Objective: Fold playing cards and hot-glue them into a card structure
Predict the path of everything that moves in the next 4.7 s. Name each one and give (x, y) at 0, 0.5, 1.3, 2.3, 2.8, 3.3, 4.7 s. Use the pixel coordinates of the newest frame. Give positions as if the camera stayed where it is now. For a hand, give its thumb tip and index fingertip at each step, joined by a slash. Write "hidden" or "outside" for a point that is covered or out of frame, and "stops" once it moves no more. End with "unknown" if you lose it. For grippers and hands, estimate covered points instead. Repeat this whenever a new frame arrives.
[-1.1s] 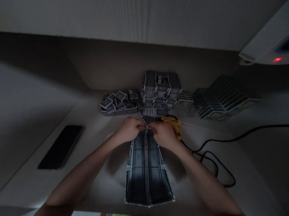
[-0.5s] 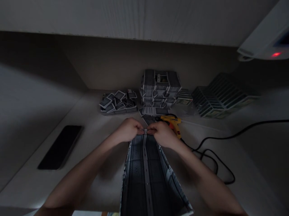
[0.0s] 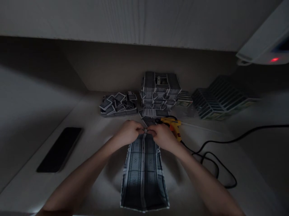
open box of folded playing cards: (144, 173) (140, 170) (128, 159) (131, 164) (131, 153) stops
yellow hot glue gun: (173, 125) (173, 125) (173, 125) (173, 125) (173, 125) hidden (166, 123)
left hand: (143, 131)/(144, 133) (143, 131)/(146, 132) (133, 129)/(132, 132) (132, 143)/(131, 140) (125, 132)/(125, 135) (122, 132)/(123, 134) (123, 134)/(125, 135)
right hand: (150, 132)/(147, 135) (149, 132)/(146, 133) (148, 139)/(153, 140) (145, 129)/(142, 127) (153, 132)/(150, 130) (153, 125)/(153, 125) (161, 133)/(168, 129)

